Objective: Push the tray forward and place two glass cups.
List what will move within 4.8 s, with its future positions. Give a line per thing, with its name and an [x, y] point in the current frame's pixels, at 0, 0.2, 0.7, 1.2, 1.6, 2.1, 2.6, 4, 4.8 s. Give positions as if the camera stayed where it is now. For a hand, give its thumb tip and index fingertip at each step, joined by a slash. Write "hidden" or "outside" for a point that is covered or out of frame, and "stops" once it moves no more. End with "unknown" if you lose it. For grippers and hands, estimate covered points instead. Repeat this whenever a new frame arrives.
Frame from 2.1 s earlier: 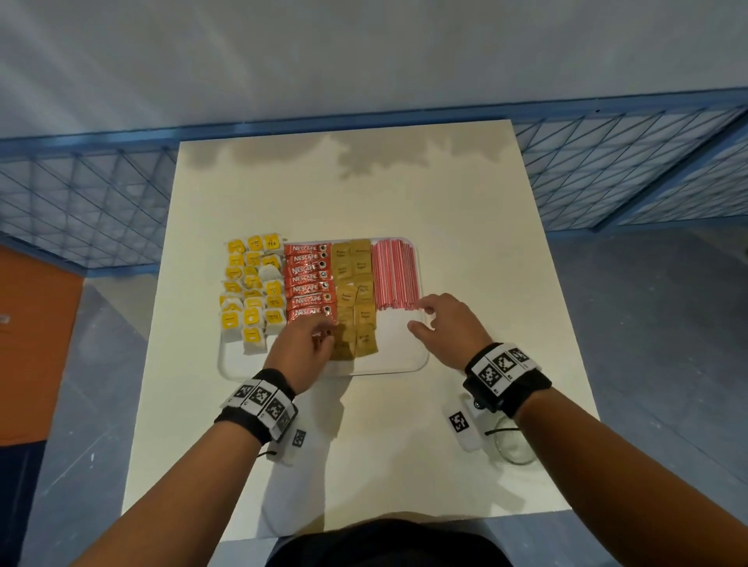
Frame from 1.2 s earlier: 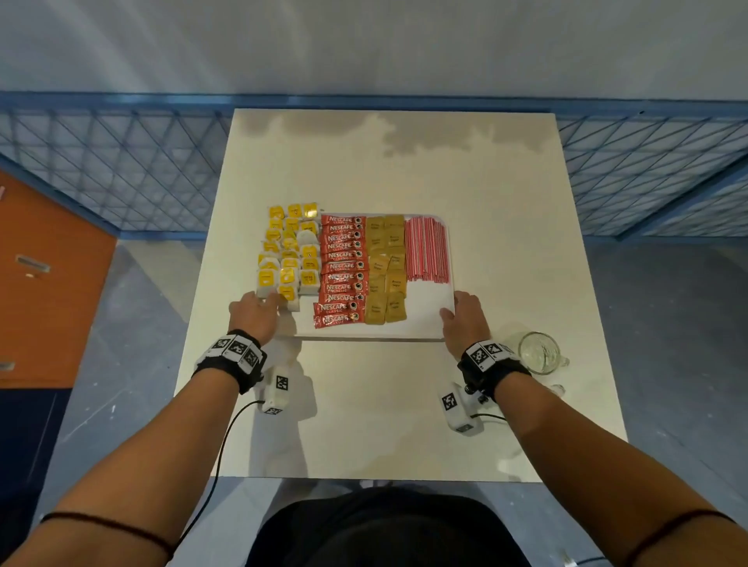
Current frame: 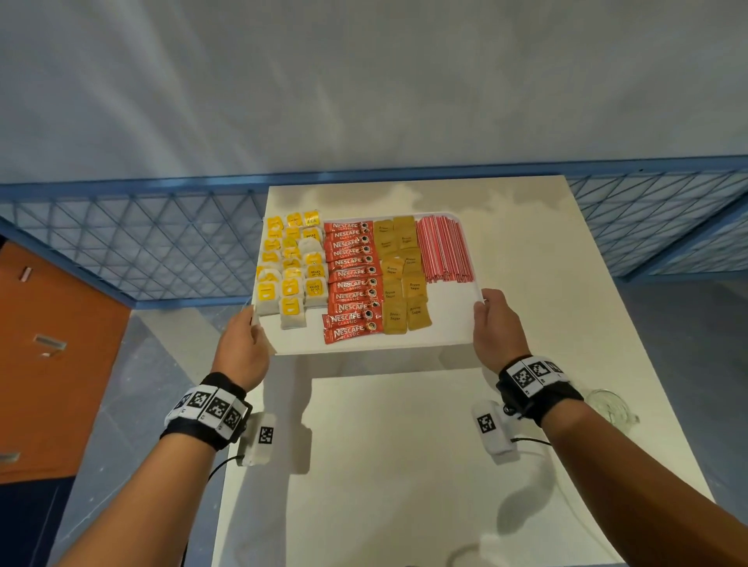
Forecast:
white tray with tea bags, sachets and stirrers: [366, 282] [361, 262] [359, 232] [357, 231] [353, 231] [351, 226] stops
left hand: [255, 327]/[273, 319] [251, 306]/[268, 299] [260, 270]/[275, 266] [270, 263]/[273, 261] [269, 260]/[274, 259] [266, 257]/[278, 255] [266, 255]/[277, 249] [328, 323]/[333, 313] [516, 409]/[510, 395]
right hand: [482, 303]/[481, 297] [473, 283]/[472, 278] [454, 245]/[456, 243] [442, 240]/[445, 242] [433, 242]/[435, 243] [434, 247]/[431, 248] [435, 243]/[434, 243] [444, 306]/[433, 300] [637, 387]/[625, 375]

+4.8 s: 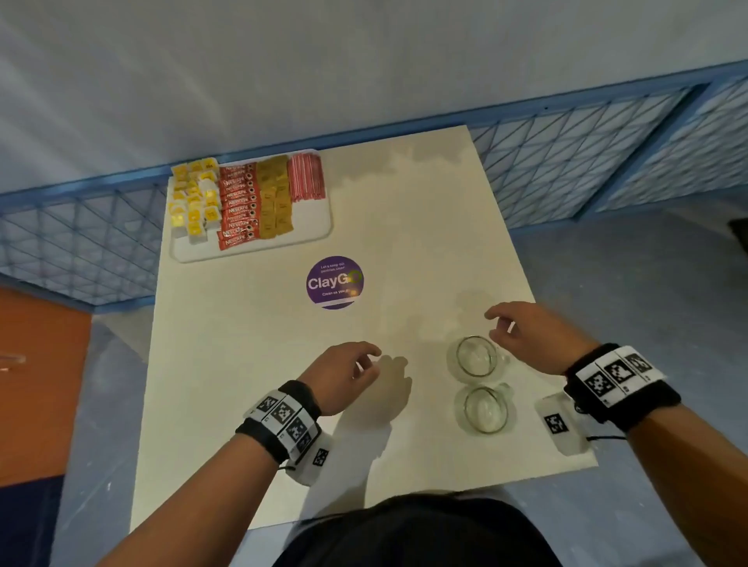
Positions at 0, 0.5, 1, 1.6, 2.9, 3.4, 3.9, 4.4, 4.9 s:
clear glass mug with handle: [476, 358] [473, 359] [458, 352] [417, 354] [391, 352] [339, 303] [296, 245] [291, 206] [295, 196]
clear glass mug with handle: [484, 409] [484, 409] [484, 409] [484, 409] [465, 368] [435, 290] [381, 228] [345, 178] [331, 148]
left hand: [378, 366]/[380, 354] [430, 369]/[429, 358] [461, 381]/[432, 324] [446, 374]/[411, 332] [421, 369]/[381, 330] [368, 315]/[328, 281] [320, 254]/[291, 230] [311, 214]/[290, 196] [314, 207]/[294, 182]
right hand: [491, 331]/[485, 321] [502, 365]/[497, 358] [487, 351]/[496, 358] [476, 376]/[456, 341] [472, 399]/[443, 349] [437, 320]/[420, 273] [380, 252]/[370, 211] [343, 200]/[340, 168] [323, 167]/[329, 145]

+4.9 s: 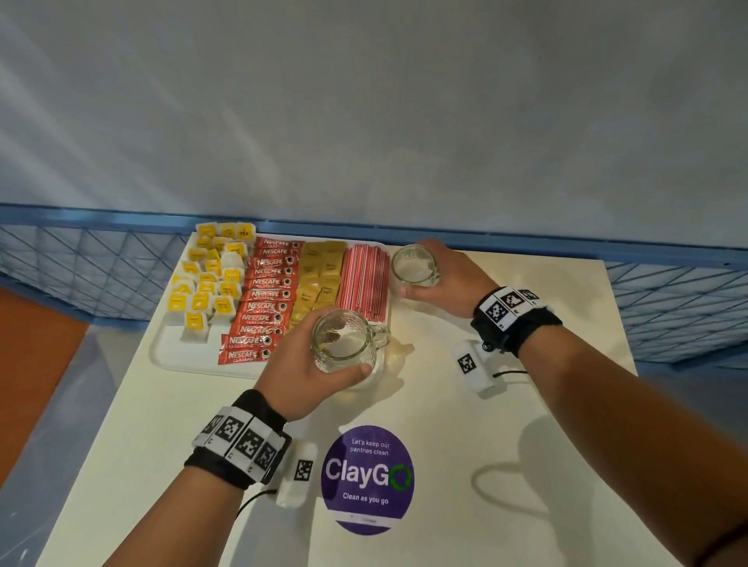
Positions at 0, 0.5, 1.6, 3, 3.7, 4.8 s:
clear glass mug with handle: [344, 343] [361, 351] [432, 386] [432, 386] [426, 375] [417, 335]
clear glass mug with handle: [414, 268] [421, 277] [425, 283] stops
left hand: [367, 368]/[348, 315] [386, 380]/[367, 324] [447, 362]/[432, 317] [413, 348]/[409, 318] [418, 402]/[409, 352] [408, 356]/[395, 312]
right hand: [395, 292]/[410, 256] [405, 295]/[422, 256] [458, 293]/[452, 281] [474, 346]/[470, 336] [462, 385]/[453, 371] [455, 343]/[451, 329]

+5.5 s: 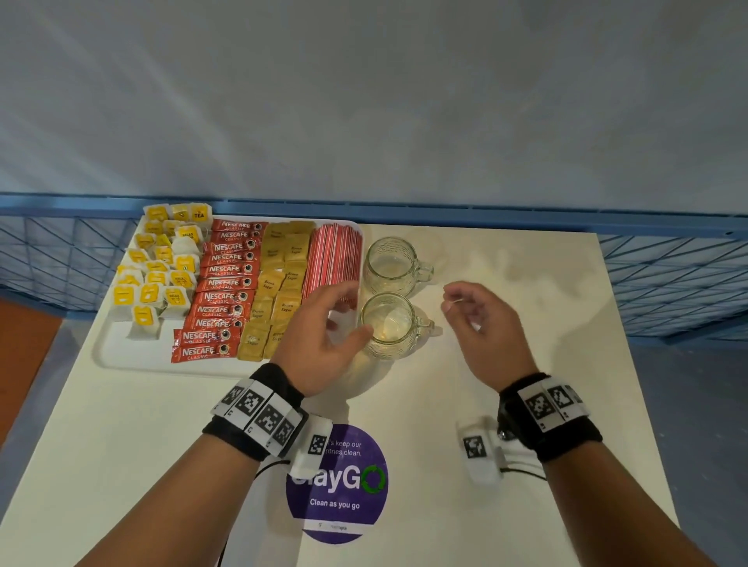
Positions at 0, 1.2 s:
left hand: [369, 325]/[359, 284] [390, 347]/[377, 287]
right hand: [446, 305]/[444, 290] [434, 329]/[422, 314]

